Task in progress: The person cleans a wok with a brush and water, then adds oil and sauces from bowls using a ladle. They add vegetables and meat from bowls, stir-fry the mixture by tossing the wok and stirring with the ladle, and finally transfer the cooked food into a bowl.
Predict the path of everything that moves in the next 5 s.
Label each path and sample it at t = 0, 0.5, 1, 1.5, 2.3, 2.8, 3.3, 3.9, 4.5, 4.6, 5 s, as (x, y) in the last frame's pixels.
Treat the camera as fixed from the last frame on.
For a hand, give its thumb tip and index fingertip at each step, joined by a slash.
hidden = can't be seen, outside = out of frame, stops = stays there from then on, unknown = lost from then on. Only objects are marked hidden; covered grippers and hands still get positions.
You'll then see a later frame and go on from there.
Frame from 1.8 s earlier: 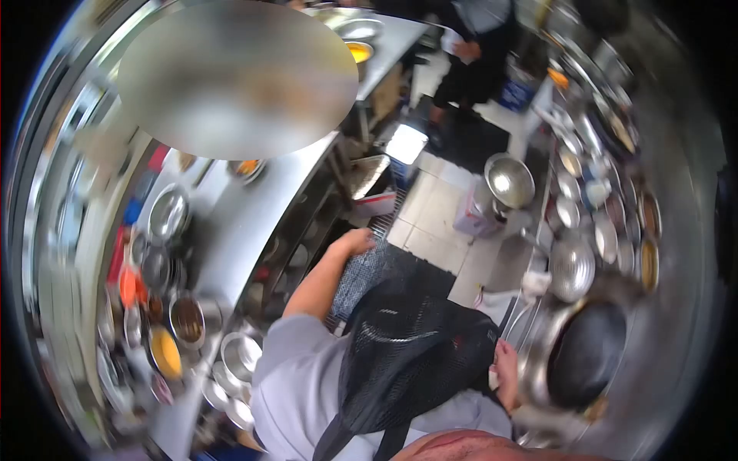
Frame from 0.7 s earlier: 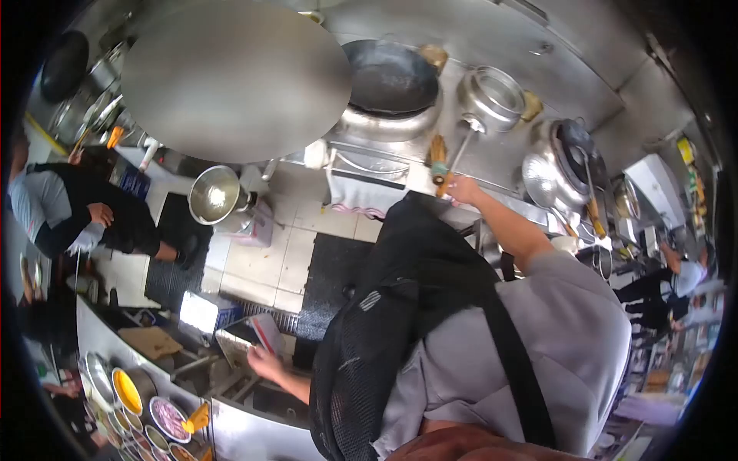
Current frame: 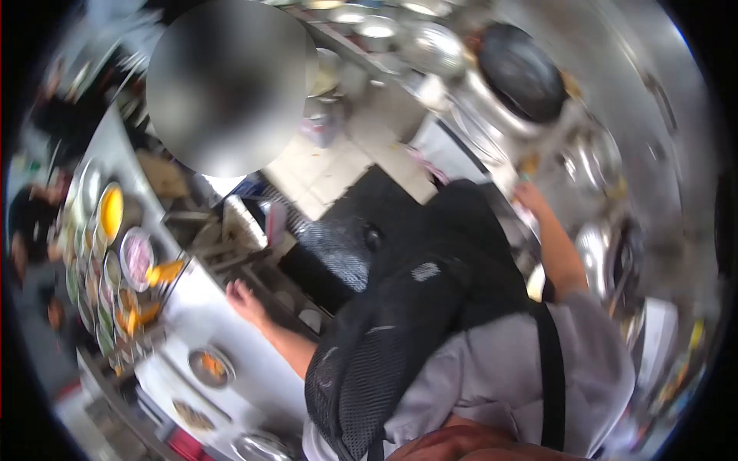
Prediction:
steel ladle with wooden handle: (550, 179) (550, 179) (550, 179) (559, 178) (619, 179) (624, 163) (646, 117) (602, 151) (584, 71) stops
bamboo wok brush: (528, 165) (528, 165) (528, 165) (528, 165) (528, 165) (528, 165) (528, 165) (528, 165) (575, 153) (611, 145) (562, 165)
white folded cloth: (431, 91) (431, 91) (431, 91) (431, 91) (431, 91) (431, 91) (431, 91) (431, 91) (448, 92) (455, 81) (475, 70)
left hand: (239, 284)/(232, 282) (253, 243)/(250, 241) (318, 202)/(313, 200) (394, 142)/(390, 136) (515, 117)/(515, 111) (519, 106)/(522, 99) (564, 102)/(561, 100) (458, 62)/(457, 52) (446, 92)/(440, 81) (456, 82)/(452, 73) (478, 65)/(477, 66)
right hand: (514, 191)/(515, 193) (530, 195)/(534, 192) (537, 189)/(545, 189) (538, 188)/(553, 188) (598, 185)/(606, 190) (612, 172)/(612, 174) (624, 161)/(619, 156) (558, 201)/(569, 193) (572, 161)/(578, 164) (589, 154)/(602, 158) (552, 179)/(566, 179)

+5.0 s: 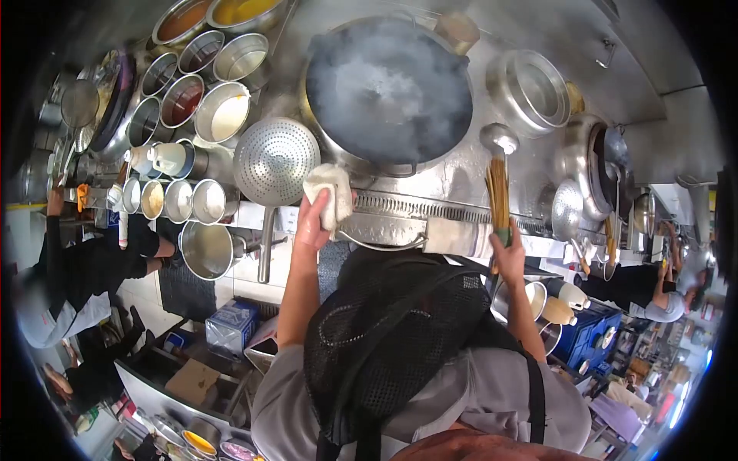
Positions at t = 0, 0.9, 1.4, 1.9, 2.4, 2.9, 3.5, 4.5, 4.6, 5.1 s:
black wok: (389, 92) (384, 92) (387, 89) (386, 88) (385, 91) (390, 89) (388, 93) (423, 76) (401, 80) (387, 89)
bamboo wok brush: (499, 205) (426, 81) (440, 86) (368, 117) (441, 102) (440, 132) (500, 208) (432, 165) (488, 133) (482, 228)
white folded cloth: (329, 192) (380, 173) (379, 172) (381, 171) (379, 171) (380, 171) (383, 182) (390, 175) (376, 173) (369, 167)
left hand: (326, 190)/(328, 174) (385, 161)/(379, 157) (385, 163)/(378, 156) (388, 167)/(383, 157) (386, 167)/(380, 157) (387, 165)/(385, 158) (402, 179)/(392, 170) (410, 179)/(385, 155) (396, 174)/(374, 157) (383, 164)/(377, 156)
right hand: (491, 238)/(510, 216) (433, 101)/(436, 83) (445, 108)/(446, 86) (371, 111)/(370, 104) (448, 118)/(444, 95) (462, 147)/(457, 126) (500, 245)/(513, 221) (472, 197)/(471, 167) (500, 167)/(503, 141) (492, 249)/(513, 230)

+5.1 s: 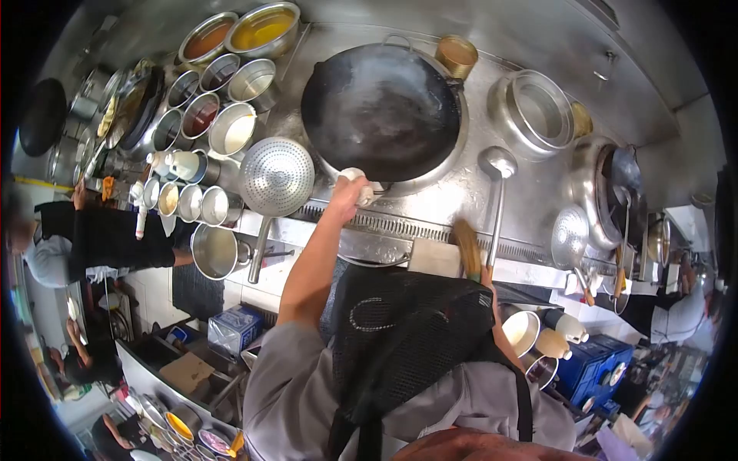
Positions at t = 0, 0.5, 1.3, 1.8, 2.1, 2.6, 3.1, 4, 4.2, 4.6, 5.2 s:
black wok: (381, 113) (422, 121) (380, 113) stops
steel ladle with wooden handle: (498, 213) (498, 213) (498, 213) (498, 213) (498, 213) (502, 150) (498, 75) (329, 63) (430, 120) (315, 115) (220, 133)
bamboo wok brush: (468, 251) (478, 143) (364, 90) (493, 126) (424, 214) (426, 218) stops
white folded cloth: (357, 186) (355, 210) (363, 190) (317, 215) (313, 228) (300, 238) stops
left hand: (365, 182)/(363, 175) (363, 216)/(343, 190) (365, 181)/(363, 175) (319, 220)/(304, 208) (305, 235)/(293, 229) (300, 253)/(268, 257) (298, 286)/(287, 287) (295, 309)/(296, 310) (287, 299)/(288, 302) (289, 285)/(290, 284) (305, 313)/(306, 310)
right hand: (475, 273)/(499, 254) (463, 191)/(465, 179) (371, 110)/(388, 91) (478, 158)/(496, 146) (470, 207)/(482, 193) (472, 186)/(479, 165) (481, 104)/(484, 83) (326, 105)/(327, 80) (419, 168)/(414, 137) (307, 160)/(311, 133) (213, 149)/(219, 135)

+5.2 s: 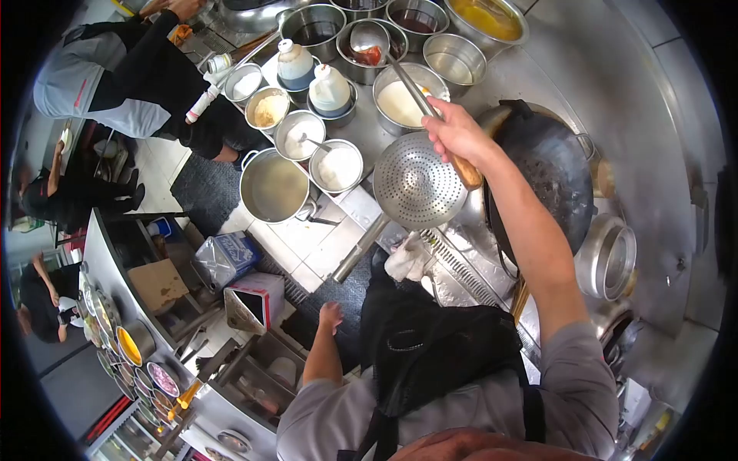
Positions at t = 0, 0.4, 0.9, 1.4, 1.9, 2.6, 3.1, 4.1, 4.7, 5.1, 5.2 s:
steel ladle with wooden handle: (413, 92) (412, 85) (420, 92) (415, 98) (403, 96) (413, 87) (415, 96) (407, 94) (427, 87) (443, 84) (448, 84)
right hand: (424, 122)/(427, 103) (424, 98)/(424, 103) (428, 107)/(428, 108) (420, 141)/(430, 111) (406, 122)/(410, 104) (422, 103)/(418, 94) (416, 133)/(426, 103) (406, 111)/(410, 95) (438, 97)/(437, 96) (447, 103)/(443, 88) (453, 102)/(446, 88)

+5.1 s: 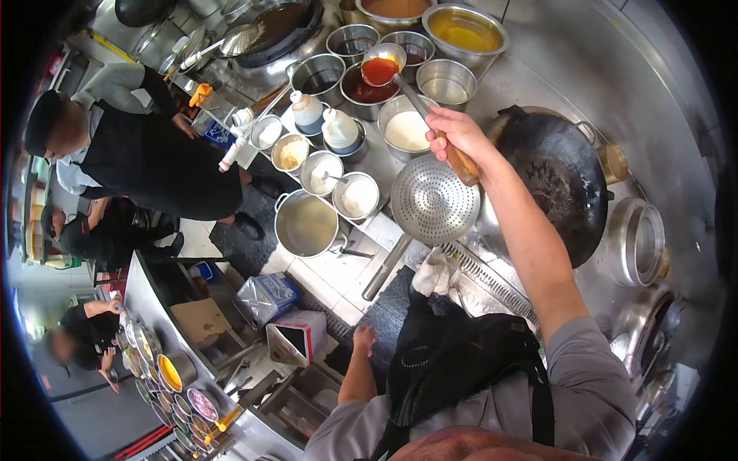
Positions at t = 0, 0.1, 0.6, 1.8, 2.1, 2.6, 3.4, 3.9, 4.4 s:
steel ladle with wooden handle: (417, 106) (421, 105) (546, 176) (641, 236) (636, 207) (648, 290) (672, 260) (653, 282) (662, 240)
left hand: (371, 325)/(372, 324) (372, 324)/(373, 323) (469, 299)/(472, 288) (554, 291)/(555, 285) (555, 292)/(557, 285) (558, 292)/(560, 287) (556, 293)/(559, 286) (530, 292)/(534, 281) (426, 157)/(424, 145)
right hand: (429, 121)/(427, 110) (434, 119)/(430, 109) (570, 203)/(551, 183) (630, 260)/(640, 246) (632, 225)/(632, 214) (630, 310)/(644, 302) (662, 271)/(664, 267) (655, 283)/(655, 285) (655, 250)/(657, 246)

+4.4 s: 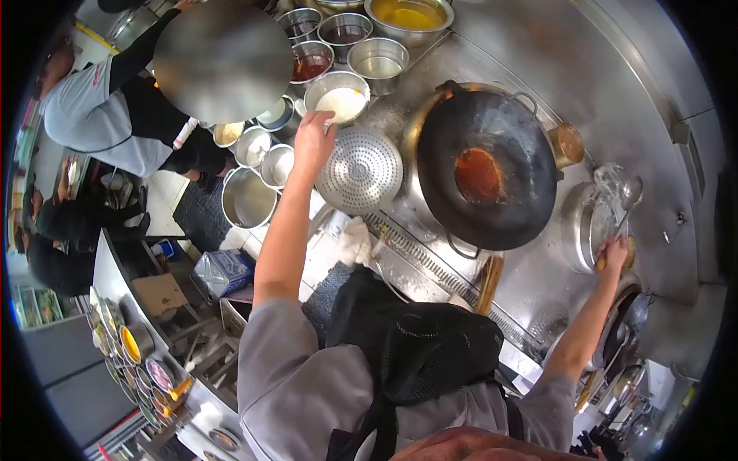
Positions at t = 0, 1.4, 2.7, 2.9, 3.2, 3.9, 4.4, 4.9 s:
steel ladle with wooden handle: (619, 225) (423, 144) (490, 203) (504, 232) (507, 249) (485, 272) (480, 275) (498, 279)
steel bowl of cut vegetables: (224, 439) (224, 439) (224, 439) (224, 439) (224, 439) (224, 439) (228, 442) (207, 377)
left hand: (333, 127)/(332, 116) (359, 97)/(356, 91) (326, 108)/(331, 105) (296, 150)/(300, 146) (249, 282)/(249, 274) (239, 434)/(242, 435) (229, 442)/(233, 442) (221, 392)/(215, 386)
right hand: (611, 235)/(613, 231) (438, 196)/(442, 171) (508, 269)/(501, 237) (520, 284)/(515, 257) (527, 273)/(522, 272) (506, 288)/(491, 280) (492, 284)/(487, 288) (488, 302)/(503, 278)

